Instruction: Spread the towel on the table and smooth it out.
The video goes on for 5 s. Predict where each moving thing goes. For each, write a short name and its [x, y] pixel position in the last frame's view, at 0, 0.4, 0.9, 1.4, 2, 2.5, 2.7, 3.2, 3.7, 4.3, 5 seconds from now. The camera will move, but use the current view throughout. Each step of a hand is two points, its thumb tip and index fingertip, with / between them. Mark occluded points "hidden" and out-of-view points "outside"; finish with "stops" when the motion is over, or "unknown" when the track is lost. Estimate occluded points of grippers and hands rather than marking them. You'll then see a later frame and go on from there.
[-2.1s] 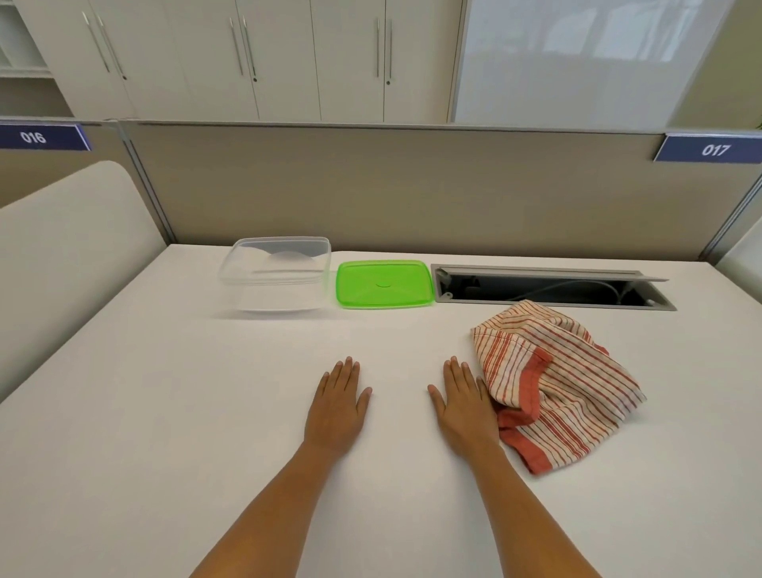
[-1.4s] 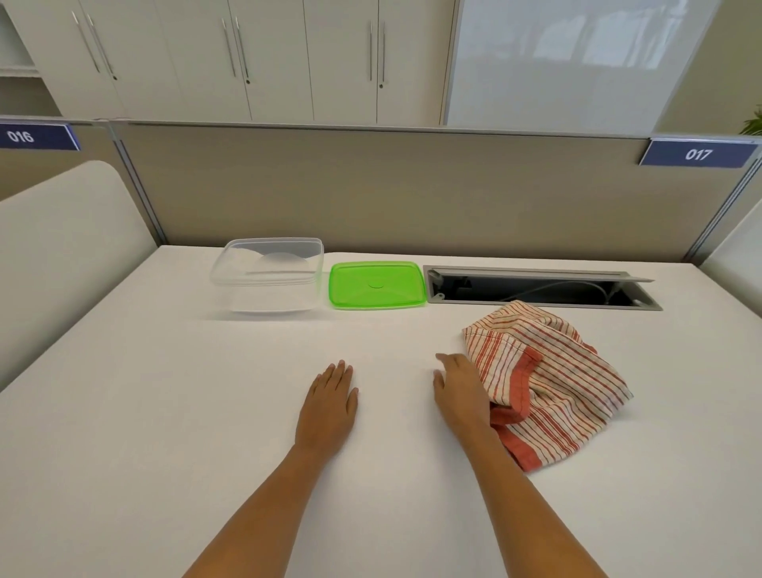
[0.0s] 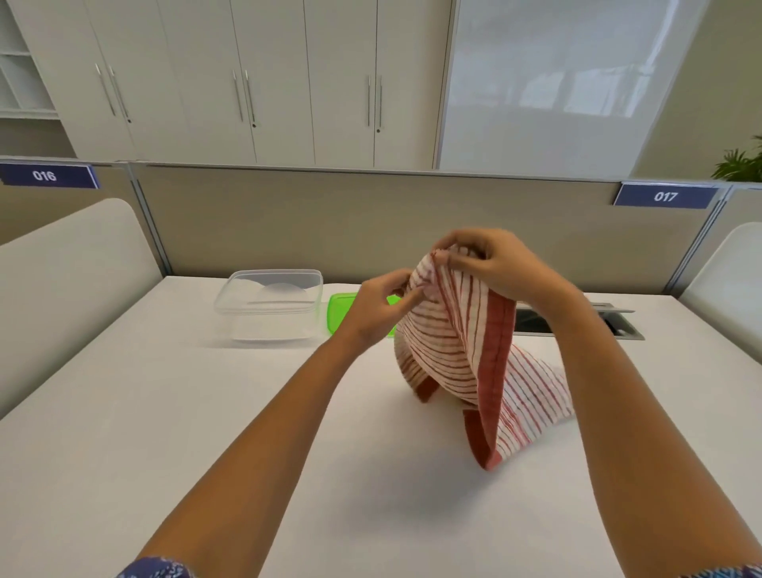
red and white striped towel: [474, 355] [460, 311] [444, 332] [412, 347] [400, 354] [401, 355] [401, 355] [398, 348] [435, 279] [436, 263] [468, 280]
left hand: [427, 291]/[424, 295] [353, 284]/[351, 282] [254, 221]/[262, 221] [337, 208]/[333, 208] [399, 206]/[410, 210] [394, 206]/[415, 207] [393, 206]/[413, 209] [395, 199]/[403, 191] [394, 284]/[403, 276] [397, 304]/[369, 281] [453, 331]/[458, 313]
right hand: [437, 251]/[429, 255] [567, 153]/[559, 149] [613, 192]/[611, 187] [505, 214]/[511, 206] [413, 202]/[411, 192] [407, 197]/[408, 193] [404, 200]/[409, 200] [403, 202]/[397, 187] [474, 89]/[476, 84] [486, 63]/[488, 62] [482, 74]/[483, 69]

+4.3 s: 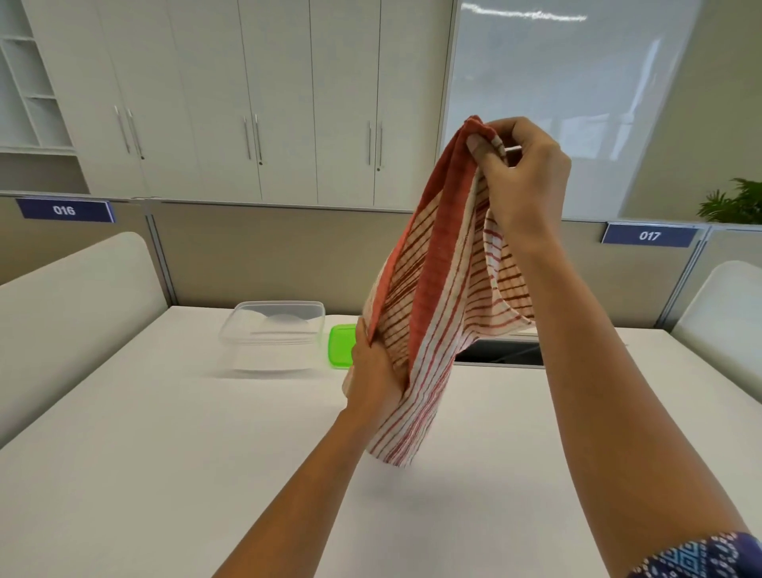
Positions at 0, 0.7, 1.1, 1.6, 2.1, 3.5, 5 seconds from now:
red and white striped towel: [435, 298] [464, 315] [472, 267] [457, 294] [453, 324] [491, 331] [487, 329]
left hand: [398, 336]/[371, 314] [451, 363]/[456, 345] [413, 326]/[424, 307] [368, 317]/[375, 314] [343, 318]/[347, 309] [355, 417]/[372, 404] [312, 343]/[316, 336]
right hand: [476, 129]/[478, 128] [473, 138]/[474, 133] [500, 122]/[503, 118] [549, 173]/[553, 169] [556, 208]/[551, 197] [557, 160]/[554, 152] [609, 234]/[607, 231]

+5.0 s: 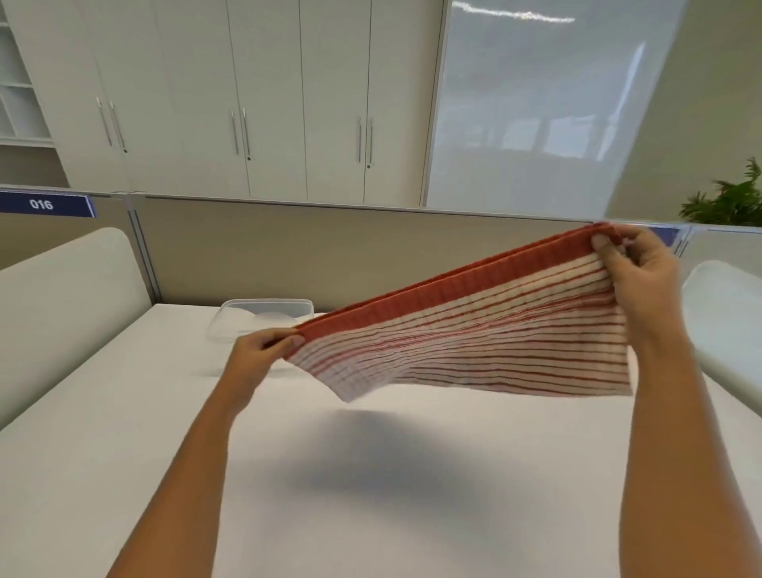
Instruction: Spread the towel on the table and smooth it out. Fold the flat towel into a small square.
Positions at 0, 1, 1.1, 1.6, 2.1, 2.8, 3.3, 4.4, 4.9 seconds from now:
red and white striped towel: [476, 328] [389, 484] [390, 483] [391, 460] [392, 462] [330, 461] [328, 457] [323, 464] [325, 463]
left hand: [301, 342]/[304, 335] [277, 414]/[267, 422] [278, 415]/[273, 423] [269, 423]/[260, 422] [271, 442]/[258, 424] [261, 440]/[268, 433] [251, 439]/[262, 434] [260, 437]/[266, 432] [262, 442]/[267, 450]
right hand: [595, 234]/[594, 231] [486, 420]/[487, 432] [488, 422]/[487, 431] [490, 437]/[493, 445] [516, 445]/[520, 449] [353, 361]/[351, 372] [271, 441]/[268, 445] [376, 447]/[403, 431] [383, 440]/[390, 440]

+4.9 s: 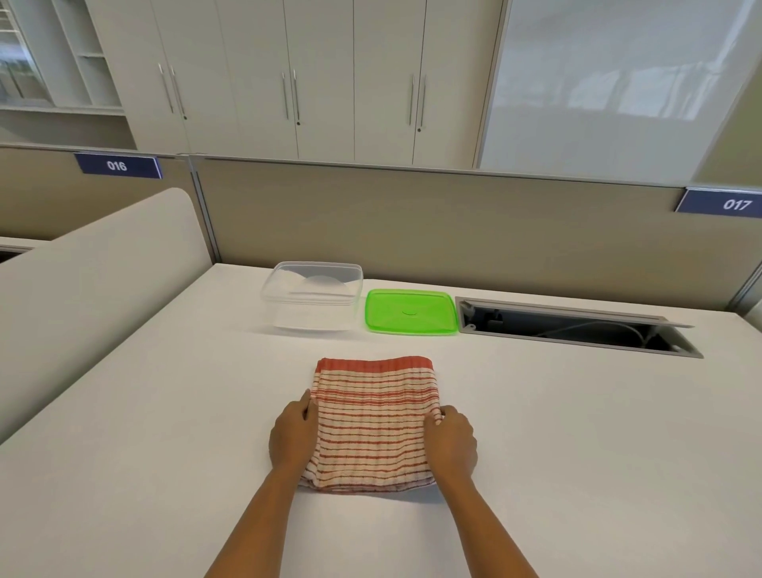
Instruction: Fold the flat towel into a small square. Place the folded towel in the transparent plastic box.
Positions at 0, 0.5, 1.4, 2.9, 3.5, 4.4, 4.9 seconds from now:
red and white striped towel: [373, 423] [334, 413] [332, 403] [329, 272] [320, 264] [323, 274] [318, 278]
left hand: [314, 397]/[318, 405] [310, 395]/[315, 392] [348, 362]/[363, 345] [277, 277]/[272, 265] [280, 261]/[288, 255] [288, 279]/[285, 285] [299, 279]/[296, 276]
right hand: [432, 407]/[438, 408] [329, 382]/[334, 368] [350, 380]/[343, 338] [383, 287]/[400, 278] [346, 267]/[339, 260] [364, 275]/[360, 272] [404, 329]/[402, 328]

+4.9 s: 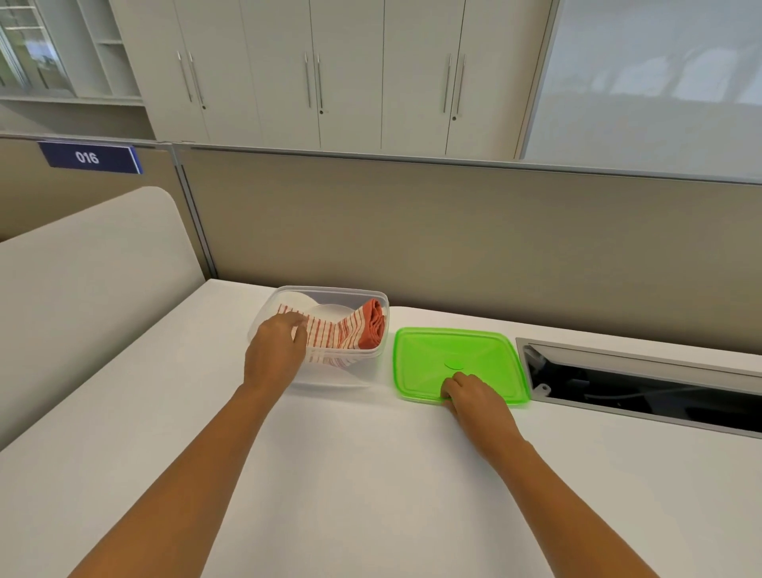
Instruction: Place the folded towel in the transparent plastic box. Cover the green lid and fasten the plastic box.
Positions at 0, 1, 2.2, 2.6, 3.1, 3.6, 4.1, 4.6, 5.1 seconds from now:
red and white striped towel: [336, 335] [336, 335] [336, 335] [325, 351] [326, 352] [327, 352] [328, 347] stops
green plastic lid: [460, 365] [367, 295] [327, 324] [333, 334] stops
transparent plastic box: [324, 340] [324, 340] [324, 340] [331, 367] stops
left hand: [303, 320]/[300, 313] [287, 257]/[297, 270] [266, 318]/[260, 326] [270, 324]/[273, 329] [272, 322]/[274, 329] [271, 320]/[277, 325] [283, 292]/[282, 303] [292, 298]/[281, 311] [288, 294]/[280, 311]
right hand: [449, 394]/[445, 389] [441, 284]/[474, 257] [393, 331]/[402, 317] [400, 328]/[395, 341] [400, 328]/[397, 337] stops

